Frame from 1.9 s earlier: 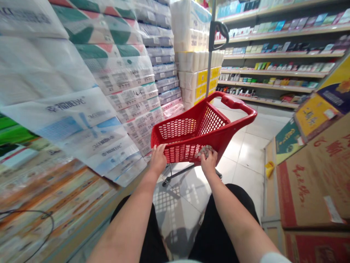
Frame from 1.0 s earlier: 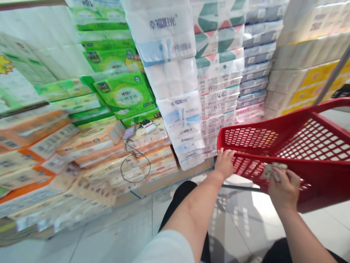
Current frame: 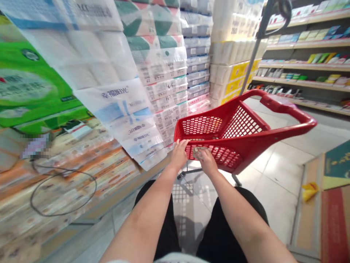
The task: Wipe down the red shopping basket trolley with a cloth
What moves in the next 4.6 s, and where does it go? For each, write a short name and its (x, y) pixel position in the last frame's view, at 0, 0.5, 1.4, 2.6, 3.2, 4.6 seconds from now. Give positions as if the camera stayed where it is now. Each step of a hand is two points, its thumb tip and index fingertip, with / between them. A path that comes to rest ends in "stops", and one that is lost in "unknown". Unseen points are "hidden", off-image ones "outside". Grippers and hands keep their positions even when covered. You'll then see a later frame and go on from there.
small crumpled cloth: (199, 153) (199, 150) (192, 156) (197, 154) (200, 153) (209, 153)
left hand: (183, 152)/(189, 140) (180, 150)/(185, 141) (180, 151)/(186, 141) (181, 151)/(186, 141) (182, 150)/(187, 141) (199, 152)/(203, 140)
right hand: (200, 155)/(197, 148) (198, 156)/(193, 151) (194, 158)/(189, 154) (199, 156)/(194, 154) (207, 156)/(200, 150) (215, 157)/(211, 149)

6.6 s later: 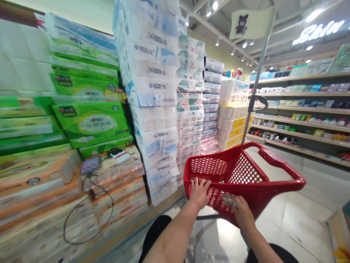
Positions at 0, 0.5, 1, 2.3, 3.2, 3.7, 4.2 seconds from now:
small crumpled cloth: (229, 200) (229, 203) (234, 208) (240, 197) (229, 198) hidden hidden
left hand: (207, 197)/(211, 182) (204, 199)/(209, 184) (203, 196)/(209, 183) (205, 189)/(210, 179) (207, 190)/(213, 180) stops
right hand: (234, 204)/(230, 199) (236, 208)/(230, 199) (240, 210)/(234, 203) (245, 205)/(240, 192) (233, 201)/(228, 194) unknown

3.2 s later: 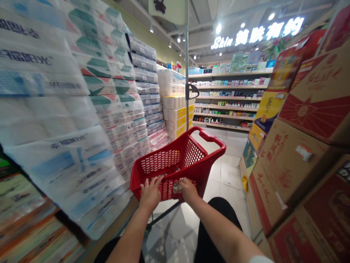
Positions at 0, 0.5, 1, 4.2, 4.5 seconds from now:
red shopping basket trolley: (175, 168) (178, 169) (179, 168) (187, 159) (187, 159)
small crumpled cloth: (178, 187) hidden hidden (187, 183) hidden

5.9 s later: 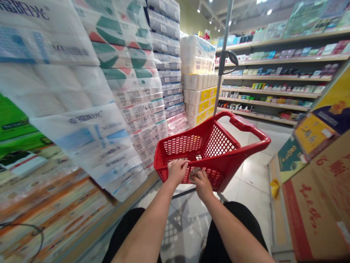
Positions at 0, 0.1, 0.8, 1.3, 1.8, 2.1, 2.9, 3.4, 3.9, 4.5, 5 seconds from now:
small crumpled cloth: (195, 173) (197, 172) (194, 174) (195, 173) (192, 176) (194, 174) (191, 179) (193, 173) (189, 178) (193, 176) (190, 178)

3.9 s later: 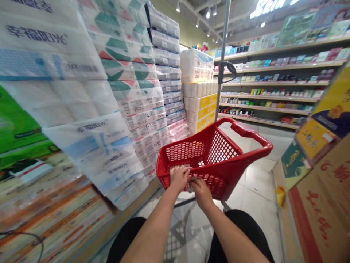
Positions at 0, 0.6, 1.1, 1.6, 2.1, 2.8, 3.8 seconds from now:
small crumpled cloth: (191, 184) (194, 182) (192, 185) (196, 181) (194, 181) hidden (198, 184)

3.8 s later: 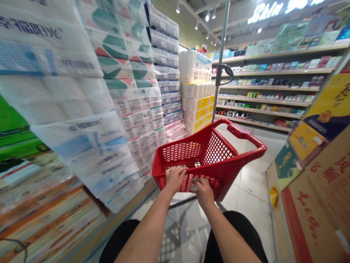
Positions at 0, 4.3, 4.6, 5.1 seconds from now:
small crumpled cloth: (194, 186) (211, 175) (206, 174) (207, 176)
left hand: (185, 169)/(188, 169) (218, 162)/(220, 161) (193, 165)/(194, 166) (193, 167)/(193, 170)
right hand: (198, 185)/(193, 181) (211, 177)/(209, 171) (204, 178)/(205, 170) (212, 182)/(206, 176)

